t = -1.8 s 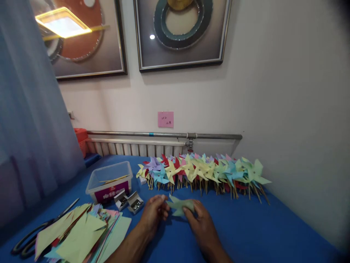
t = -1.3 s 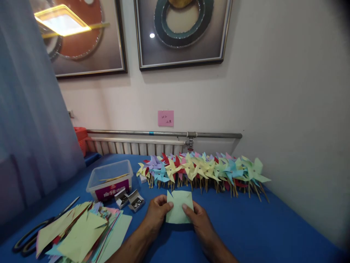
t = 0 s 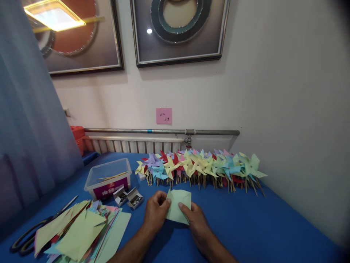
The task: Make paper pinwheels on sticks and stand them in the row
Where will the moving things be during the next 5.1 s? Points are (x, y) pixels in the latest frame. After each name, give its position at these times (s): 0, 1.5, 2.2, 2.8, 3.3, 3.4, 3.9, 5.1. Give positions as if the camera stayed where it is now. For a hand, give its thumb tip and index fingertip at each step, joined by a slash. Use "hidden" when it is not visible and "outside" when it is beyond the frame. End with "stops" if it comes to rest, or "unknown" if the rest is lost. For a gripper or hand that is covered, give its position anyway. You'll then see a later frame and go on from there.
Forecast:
light green paper square: (179, 205) (181, 206) (178, 205) (177, 206) (178, 209) (177, 209) (176, 210) (178, 213)
left hand: (173, 198)/(168, 202) (167, 204)/(173, 209) (177, 204)/(171, 206) (176, 204)/(170, 206) (176, 206)/(169, 208) (177, 207)/(170, 208) (177, 206)/(170, 208) (179, 209)/(172, 211)
right hand: (178, 201)/(175, 200) (178, 201)/(175, 201) (176, 202)/(173, 203) (175, 203)/(173, 203) (180, 196)/(182, 198) (179, 196)/(184, 200) (180, 198)/(178, 205) (178, 203)/(180, 203)

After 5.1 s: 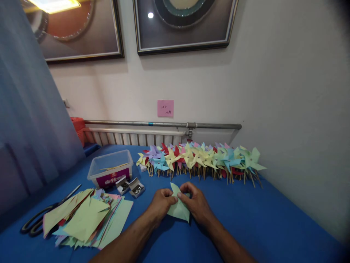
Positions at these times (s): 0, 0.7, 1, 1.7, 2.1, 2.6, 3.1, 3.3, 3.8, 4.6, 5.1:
light green paper square: (179, 202) (179, 202) (178, 200) (171, 193) (172, 194) (173, 194) (175, 197) (176, 196) (176, 197) (171, 192) (172, 195)
left hand: (180, 197)/(173, 199) (182, 197)/(173, 200) (179, 196)/(172, 198) (171, 188)/(165, 189) (172, 190)/(166, 190) (173, 191)/(167, 192) (175, 193)/(170, 194) (176, 194)/(171, 195) (178, 196)/(171, 195) (169, 190)/(166, 190) (173, 192)/(167, 192)
right hand: (179, 193)/(180, 193) (178, 194)/(182, 195) (182, 185)/(183, 184) (179, 195)/(173, 191) (180, 197)/(174, 194) (180, 197)/(175, 191) (175, 191)/(178, 182) (176, 191)/(178, 183) (176, 192)/(178, 184) (180, 194)/(175, 185) (178, 193)/(177, 199)

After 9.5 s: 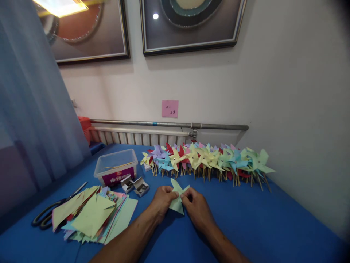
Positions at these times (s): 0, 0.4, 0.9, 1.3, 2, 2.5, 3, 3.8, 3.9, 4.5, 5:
light green paper square: (178, 196) (178, 197) (178, 196) (178, 196) (180, 196) (181, 197) (180, 199) (180, 201) (180, 201) (182, 199) (192, 191)
right hand: (182, 194)/(185, 200) (182, 194)/(185, 200) (181, 195)/(185, 199) (181, 196)/(185, 200) (181, 191)/(183, 184) (183, 193)/(183, 187) (181, 194)/(183, 187) (180, 197)/(182, 188) (180, 197)/(181, 188) (182, 194)/(184, 188) (193, 187)/(195, 184)

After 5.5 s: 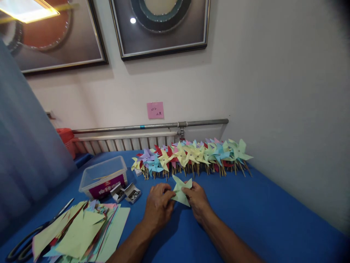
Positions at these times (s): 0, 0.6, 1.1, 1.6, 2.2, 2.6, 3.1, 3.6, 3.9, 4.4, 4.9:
left hand: (170, 198)/(175, 195) (169, 202)/(178, 198) (170, 207)/(181, 205) (170, 199)/(176, 197) (170, 201)/(176, 201) (169, 203)/(177, 201) (174, 205)/(181, 206) (167, 207)/(184, 198) (169, 207)/(181, 205) (174, 207)/(181, 211) (176, 208)/(180, 212)
right hand: (181, 187)/(185, 183) (177, 191)/(179, 186) (177, 194)/(177, 187) (176, 192)/(177, 186) (177, 192)/(177, 185) (176, 193)/(177, 186) (173, 193)/(176, 186) (176, 195)/(177, 188) (175, 195)/(176, 189) stops

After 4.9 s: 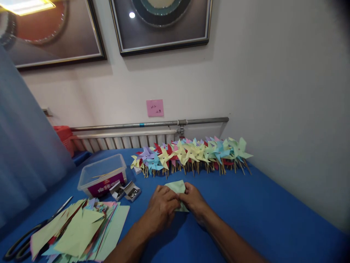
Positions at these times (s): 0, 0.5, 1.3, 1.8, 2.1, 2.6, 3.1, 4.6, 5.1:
left hand: (176, 206)/(180, 210) (179, 204)/(181, 211) (172, 195)/(178, 196) (169, 194)/(172, 197) (168, 196)/(171, 193) (168, 196)/(170, 199) (172, 200)/(174, 199) (172, 196)/(172, 198) (168, 197)/(169, 200)

